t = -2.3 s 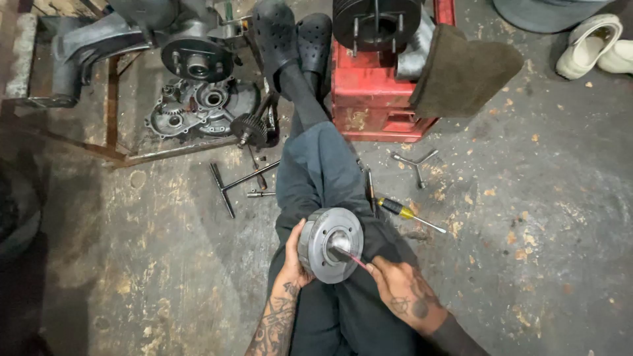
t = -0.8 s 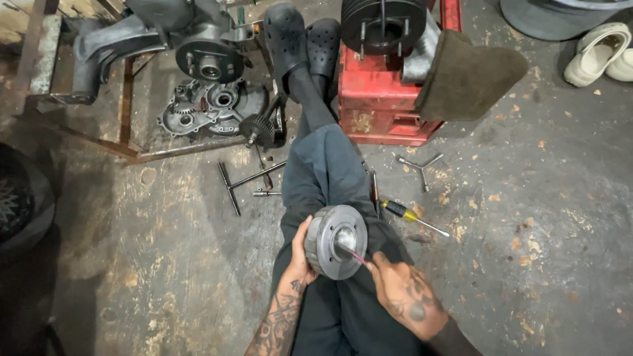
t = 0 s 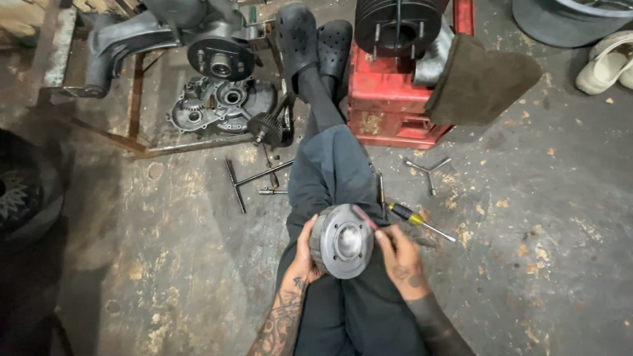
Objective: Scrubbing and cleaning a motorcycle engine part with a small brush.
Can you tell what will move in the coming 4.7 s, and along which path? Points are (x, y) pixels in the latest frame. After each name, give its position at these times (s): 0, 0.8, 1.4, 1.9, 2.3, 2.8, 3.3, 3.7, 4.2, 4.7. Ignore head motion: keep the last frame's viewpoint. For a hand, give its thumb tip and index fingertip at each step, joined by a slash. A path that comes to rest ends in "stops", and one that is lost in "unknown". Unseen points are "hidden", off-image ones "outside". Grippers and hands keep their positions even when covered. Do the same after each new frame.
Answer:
small red-handled brush: (372, 225) (362, 231) (364, 226) (357, 235) (364, 227) (363, 215) (346, 228) (362, 215) (363, 217) (361, 220)
right hand: (372, 240)/(372, 244) (363, 243)/(362, 240) (367, 241)/(366, 241) (360, 246)/(360, 245) (370, 237)/(370, 233) (366, 225)/(368, 218) (355, 229)/(355, 221) (365, 226)/(366, 221) (363, 226)/(364, 223) (361, 227)/(361, 224)

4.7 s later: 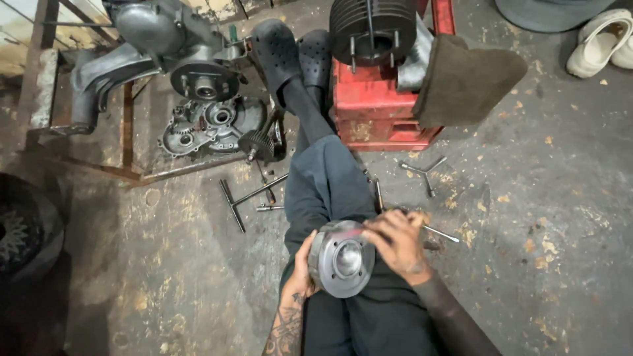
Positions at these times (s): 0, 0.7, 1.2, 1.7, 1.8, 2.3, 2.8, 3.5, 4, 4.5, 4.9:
small red-handled brush: (356, 232) (332, 261) (354, 246) (359, 231) (345, 248) (362, 228) (346, 245) (359, 233) (340, 249) (342, 250) (338, 255)
right hand: (357, 240)/(357, 237) (347, 254)/(346, 246) (358, 251)/(359, 245) (358, 241)/(361, 235) (354, 248)/(355, 240) (363, 239)/(368, 233) (350, 251)/(356, 247) (361, 244)/(366, 243) (351, 254)/(355, 249) (354, 253)/(357, 249) (349, 257)/(352, 253)

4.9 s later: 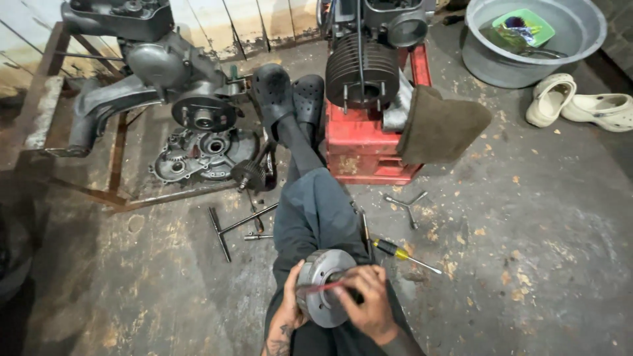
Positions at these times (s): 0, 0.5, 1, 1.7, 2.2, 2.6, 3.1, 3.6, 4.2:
small red-handled brush: (328, 286) (342, 275) (342, 268) (349, 260) (327, 284) (351, 263) (326, 286) (333, 281) (339, 279)
right hand: (339, 288)/(342, 284) (347, 279)/(352, 279) (344, 279)/(348, 277) (350, 271)/(354, 271) (337, 287)/(341, 285) (351, 273)/(356, 274) (337, 292)/(341, 288) (342, 285)/(346, 284) (345, 282)/(350, 283)

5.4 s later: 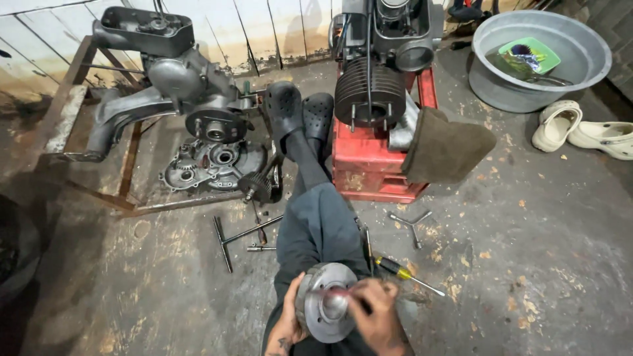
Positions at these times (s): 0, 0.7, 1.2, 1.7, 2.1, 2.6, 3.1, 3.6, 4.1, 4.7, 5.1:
small red-handled brush: (341, 293) (338, 289) (334, 296) (351, 276) (328, 299) (349, 278) (348, 278) (330, 290) (339, 285) (335, 290) (329, 290)

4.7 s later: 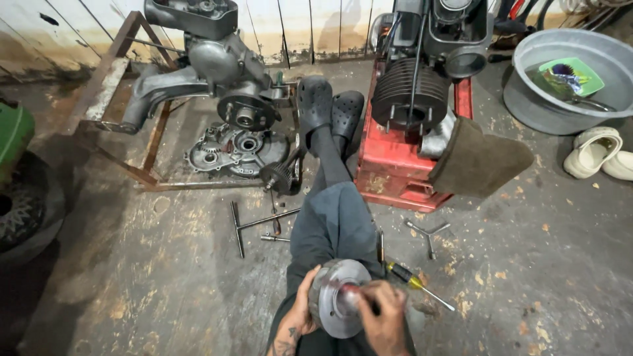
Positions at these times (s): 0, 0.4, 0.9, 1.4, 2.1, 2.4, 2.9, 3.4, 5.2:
small red-handled brush: (349, 288) (343, 287) (343, 290) (366, 276) (338, 297) (342, 290) (340, 298) (371, 264) outside
right hand: (358, 293)/(362, 293) (353, 296)/(356, 292) (354, 296)/(357, 292) (367, 292)/(371, 289) (350, 301)/(355, 297) (356, 296)/(359, 294) (352, 301)/(356, 298) (376, 278)/(381, 274) outside

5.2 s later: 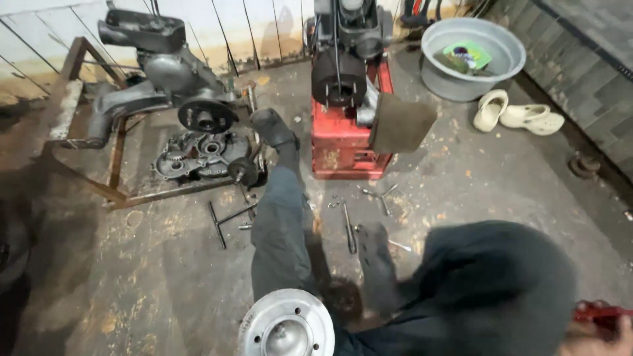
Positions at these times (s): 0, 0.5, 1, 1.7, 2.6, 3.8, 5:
round silver cylinder head: hidden hidden (258, 181) (304, 122) (313, 116) (320, 131) (325, 141)
small red-handled brush: (599, 312) (519, 217) (345, 118) (358, 99) (359, 125) (347, 112) (328, 123)
right hand: (631, 325)/(622, 314) (522, 230)/(534, 224) (358, 118)/(360, 108) (364, 103)/(366, 100) (364, 127)/(365, 125) (363, 113)/(367, 108) (345, 119)/(347, 119)

